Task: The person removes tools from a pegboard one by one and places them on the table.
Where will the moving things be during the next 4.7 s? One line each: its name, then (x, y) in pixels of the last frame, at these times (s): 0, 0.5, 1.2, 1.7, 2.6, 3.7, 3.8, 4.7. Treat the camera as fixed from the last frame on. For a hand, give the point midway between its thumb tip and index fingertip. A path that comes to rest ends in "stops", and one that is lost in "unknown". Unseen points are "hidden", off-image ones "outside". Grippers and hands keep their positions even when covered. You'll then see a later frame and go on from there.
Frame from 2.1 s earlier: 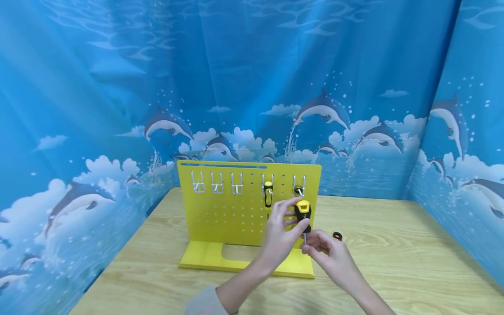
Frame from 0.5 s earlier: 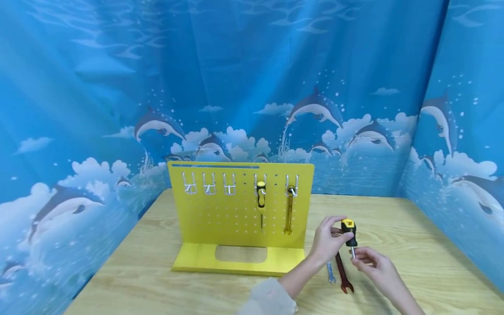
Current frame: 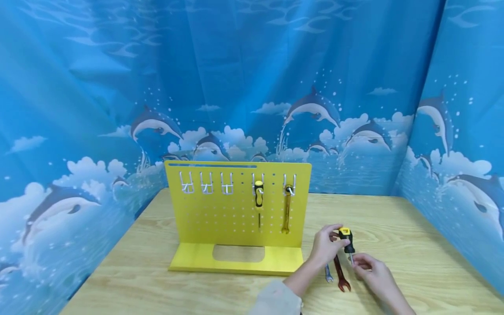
left hand: (347, 234) (346, 239) (344, 242) (343, 243) (342, 242) (331, 227) (324, 225) (257, 198)
right hand: (352, 263) (352, 267) (352, 268) (351, 267) (354, 265) (341, 236) (332, 232) (262, 227)

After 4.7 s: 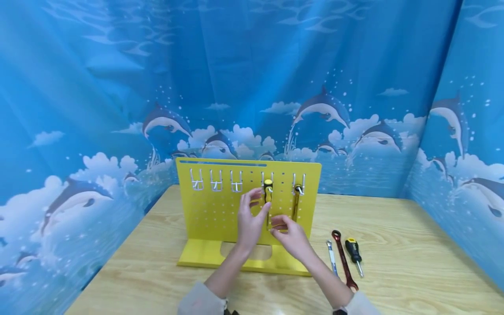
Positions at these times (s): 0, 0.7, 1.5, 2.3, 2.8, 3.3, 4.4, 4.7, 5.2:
long yellow and black screwdriver: (269, 200) (269, 201) (273, 208) (287, 213) (317, 215) (341, 216) (370, 230) (369, 234) (367, 241)
left hand: (267, 197) (269, 187) (273, 191) (288, 191) (318, 189) (343, 189) (365, 204) (363, 210) (360, 221)
right hand: (271, 226) (266, 232) (272, 245) (286, 248) (313, 246) (341, 245) (377, 260) (377, 264) (378, 270)

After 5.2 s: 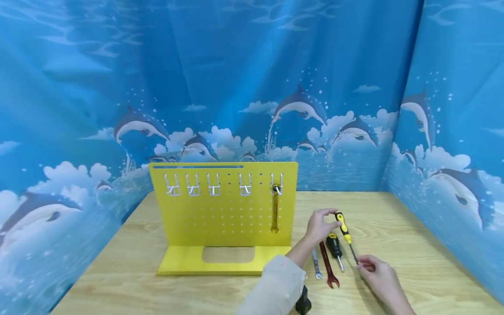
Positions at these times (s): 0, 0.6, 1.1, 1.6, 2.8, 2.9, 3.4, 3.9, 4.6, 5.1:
long yellow and black screwdriver: (346, 236) (345, 242) (344, 245) stops
left hand: (340, 217) (331, 221) (331, 225) (336, 227) (340, 218) (340, 217) (317, 209) (277, 205) (273, 197) (279, 198)
right hand: (357, 264) (356, 267) (355, 267) (354, 268) (356, 254) (354, 249) (318, 230) (284, 229) (274, 232) (281, 241)

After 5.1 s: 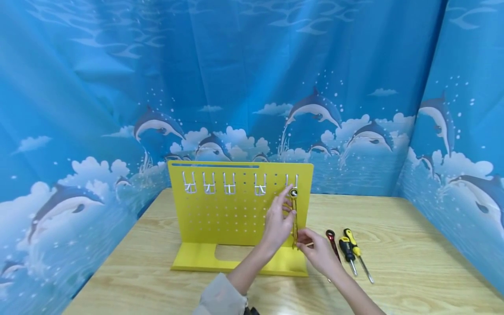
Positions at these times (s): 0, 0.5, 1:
gold combination wrench: (295, 218) (301, 222) (317, 222)
left hand: (293, 198) (299, 201) (316, 198)
right hand: (294, 241) (299, 245) (316, 244)

